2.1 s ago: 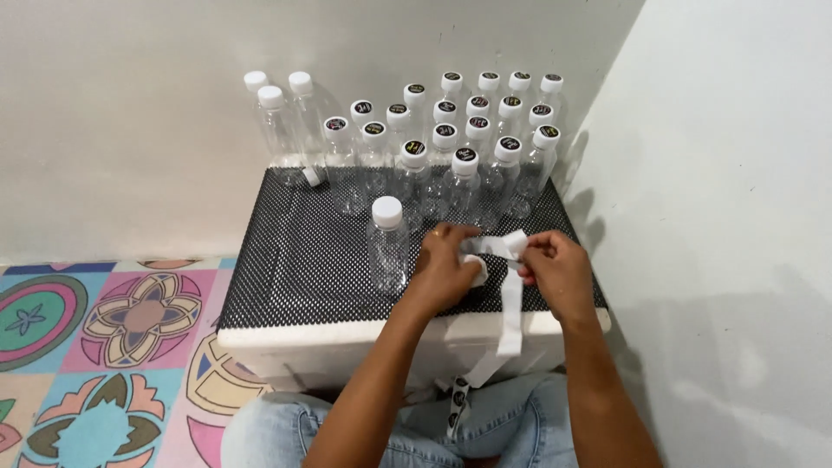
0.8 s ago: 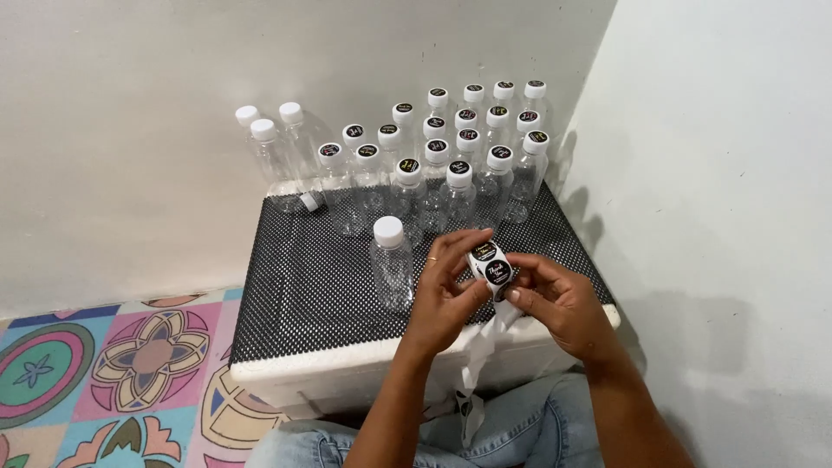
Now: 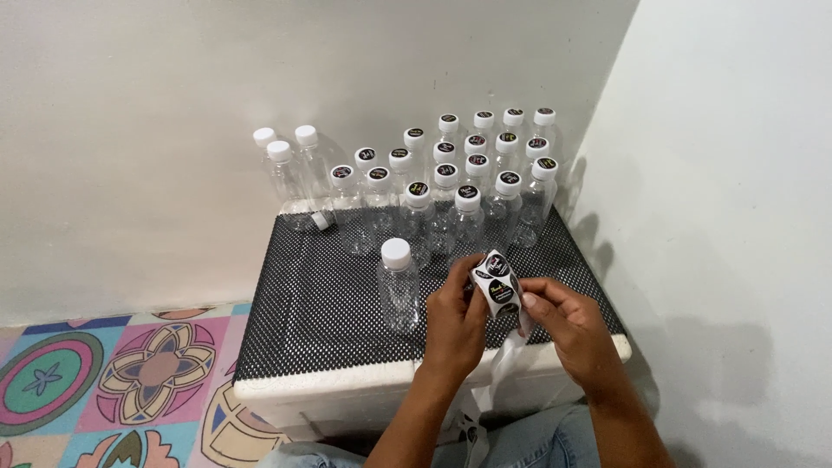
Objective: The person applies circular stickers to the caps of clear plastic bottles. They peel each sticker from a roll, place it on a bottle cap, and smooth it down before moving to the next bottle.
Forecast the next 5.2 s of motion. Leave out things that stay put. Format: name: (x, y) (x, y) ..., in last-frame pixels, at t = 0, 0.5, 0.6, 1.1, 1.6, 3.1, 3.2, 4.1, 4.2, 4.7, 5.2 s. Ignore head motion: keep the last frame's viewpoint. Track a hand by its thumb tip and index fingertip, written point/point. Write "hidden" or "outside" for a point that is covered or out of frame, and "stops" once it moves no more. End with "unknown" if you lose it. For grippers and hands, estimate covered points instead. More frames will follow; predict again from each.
roll of round black stickers on white backing: (495, 282) (495, 277) (492, 276) (495, 287) (481, 278) (502, 262) (506, 261) (497, 266) (514, 284) (524, 293) (466, 263)
left hand: (486, 281)/(491, 263) (486, 271)/(493, 261) (483, 270)/(494, 271) (473, 285)/(502, 259) (474, 278)/(478, 250) (477, 258)/(480, 230) (478, 256)/(483, 227) (497, 259)/(498, 240) (511, 270)/(511, 239) (496, 284)/(536, 258) (472, 238)/(467, 202)
right hand: (526, 298)/(508, 293) (517, 306)/(512, 275) (511, 309)/(509, 273) (514, 296)/(498, 285) (517, 319)/(501, 278) (520, 300)/(527, 265) (515, 302)/(532, 270) (538, 356)/(560, 294) (526, 344)/(540, 283) (533, 316)/(532, 285) (584, 397)/(559, 331)

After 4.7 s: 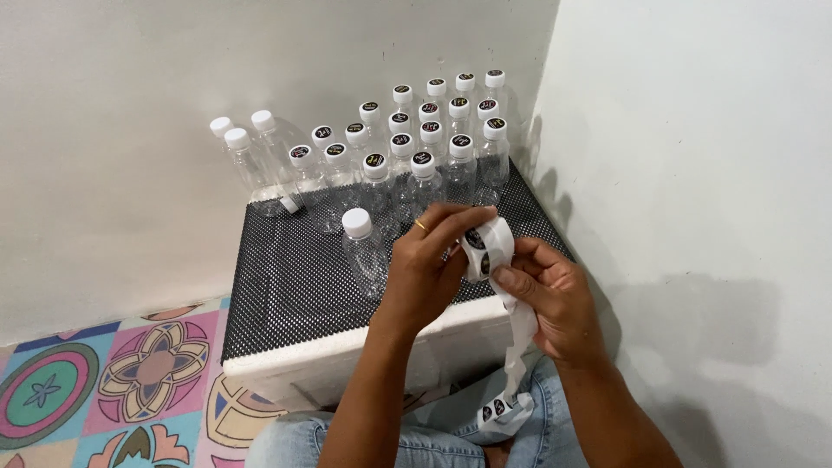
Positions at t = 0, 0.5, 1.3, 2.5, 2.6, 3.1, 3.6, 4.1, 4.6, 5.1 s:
roll of round black stickers on white backing: (486, 247) (423, 225) (453, 229) (473, 245) (476, 247) (473, 264) (485, 253) (493, 246) (485, 243) (485, 243)
left hand: (459, 242)/(490, 211) (433, 202)/(421, 165) (446, 226)/(454, 190) (480, 260)/(435, 227) (470, 259)/(440, 211) (464, 212)/(450, 165) (484, 241)/(512, 187) (477, 229)/(505, 210) (481, 269)/(497, 267) (498, 272)/(512, 253)
right hand: (497, 267)/(495, 240) (541, 331)/(519, 278) (513, 265)/(515, 208) (463, 221)/(471, 230) (464, 221)/(470, 228) (494, 202)/(494, 214) (474, 273)/(466, 265) (470, 292)/(458, 290) (511, 266)/(499, 267) (505, 278)/(500, 273)

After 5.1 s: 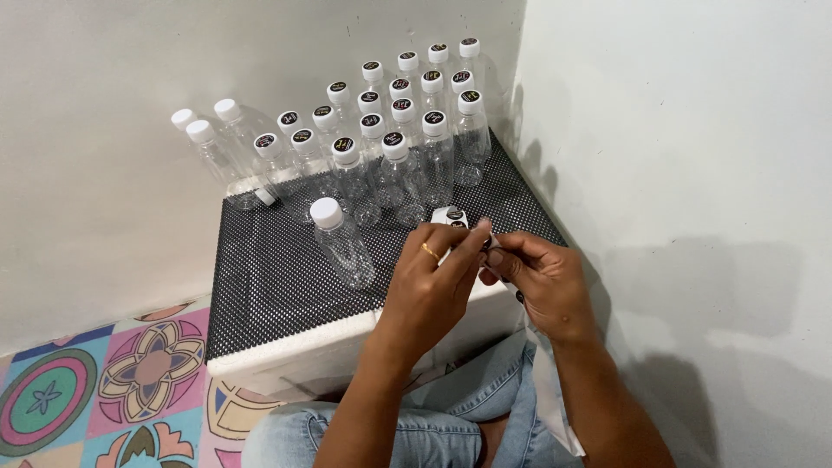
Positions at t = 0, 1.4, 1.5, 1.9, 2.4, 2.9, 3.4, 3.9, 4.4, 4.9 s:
round black sticker with gold lettering: (485, 242) (455, 245) (452, 244) (431, 240) hidden hidden hidden hidden (345, 201) (338, 201)
left hand: (476, 250)/(489, 230) (451, 242)/(452, 248) (450, 244)/(451, 252) (432, 236)/(439, 245) (309, 185)/(310, 184) (332, 198)/(335, 202) (338, 200)/(340, 202) (339, 204)/(340, 205) (355, 210)/(348, 196) (353, 231)/(352, 201)
right hand: (486, 255)/(481, 250) (474, 262)/(464, 255) (473, 264)/(464, 257) (479, 271)/(474, 267) (526, 230)/(523, 226) (524, 231)/(521, 228) (521, 233)/(517, 230) (521, 234)/(518, 230) (520, 233)/(517, 230) (523, 216)/(518, 217)

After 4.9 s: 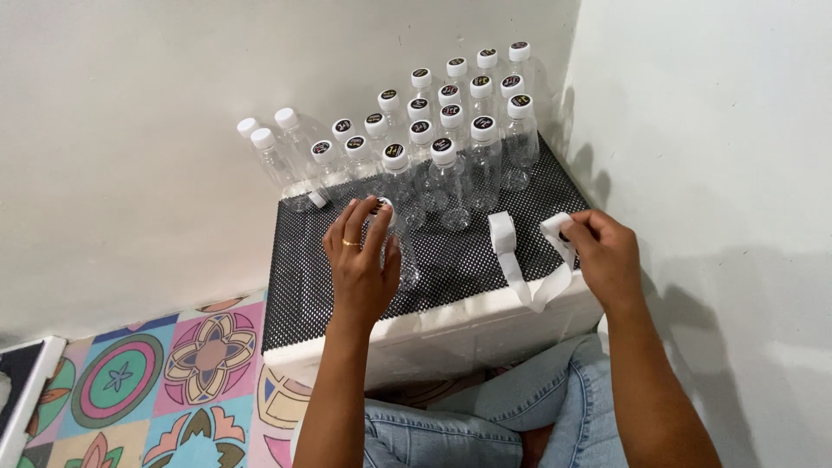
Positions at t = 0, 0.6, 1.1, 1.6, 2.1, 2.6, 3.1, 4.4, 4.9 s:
clear plastic bottle with white cap: (400, 247) (382, 255) (371, 268) (373, 267) (372, 264) (376, 264) (361, 269) (377, 265) (374, 272)
round black sticker with gold lettering: (377, 208) (377, 214) (380, 220) (383, 226) (382, 225) (382, 230) (381, 236) hidden (387, 235)
left hand: (391, 237)/(390, 208) (392, 248)/(340, 199) (391, 236)/(365, 208) (374, 223)/(389, 213) (335, 232)/(393, 218) (374, 227)/(398, 217) (359, 234)/(396, 220) (389, 232)/(392, 211) (369, 228)/(402, 219)
right hand: (565, 225)/(560, 226) (437, 210)/(435, 194) (384, 213)/(373, 225) (381, 206)/(375, 221) (387, 206)/(384, 220) (383, 219)/(383, 230) (377, 215)/(378, 230) (386, 224)/(385, 232) (386, 230)/(383, 233)

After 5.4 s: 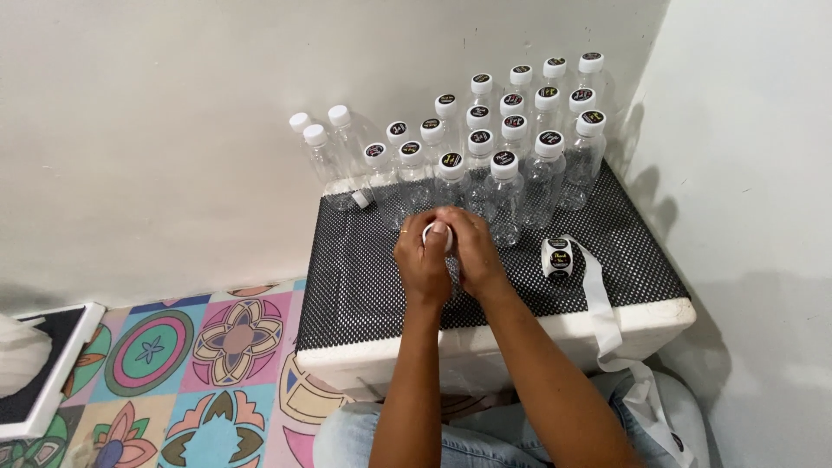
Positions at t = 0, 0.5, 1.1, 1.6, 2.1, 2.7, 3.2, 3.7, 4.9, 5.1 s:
left hand: (442, 224)/(446, 214) (428, 223)/(449, 216) (413, 224)/(446, 209) (432, 222)/(448, 212) (437, 224)/(444, 211) (419, 225)/(445, 214) (400, 227)/(442, 206) (413, 227)/(441, 214) (421, 233)/(444, 230) (421, 231)/(440, 226)
right hand: (441, 208)/(425, 225) (443, 203)/(430, 226) (438, 213)/(430, 235) (434, 219)/(431, 238) (433, 215)/(431, 234) (429, 223)/(431, 229) (425, 223)/(419, 232) (440, 218)/(420, 234) (421, 225)/(417, 237) (428, 220)/(425, 238)

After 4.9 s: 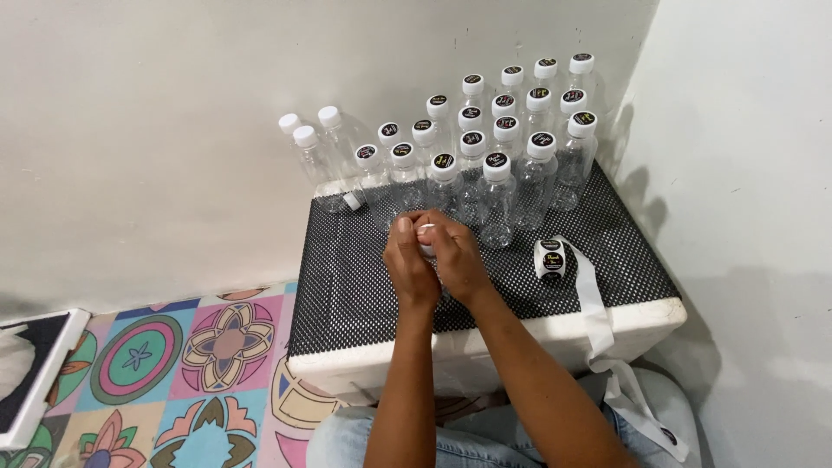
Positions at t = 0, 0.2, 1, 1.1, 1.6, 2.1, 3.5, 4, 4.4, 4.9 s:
clear plastic bottle with white cap: (434, 265) (438, 267) (439, 273) (441, 274) (439, 278) (442, 281) (431, 286) (433, 283) (433, 288) (431, 293)
round black sticker with gold lettering: (428, 233) (431, 236) (430, 240) (429, 241) (428, 244) (426, 244) (424, 245) (424, 244) (425, 248) (425, 255)
left hand: (415, 236)/(438, 232) (414, 234)/(434, 229) (418, 232)/(422, 233) (418, 233)/(421, 238) (415, 238)/(424, 234) (425, 247)/(431, 225) (421, 253)/(417, 254) (430, 258)/(426, 250) (435, 266)/(416, 268) (434, 268)/(421, 267)
right hand: (415, 228)/(411, 240) (422, 223)/(419, 241) (433, 234)/(425, 249) (430, 233)/(427, 246) (432, 237)/(426, 244) (435, 250)/(432, 253) (440, 261)/(448, 249) (436, 260)/(444, 263) (433, 263)/(428, 252) (441, 263)/(428, 242)

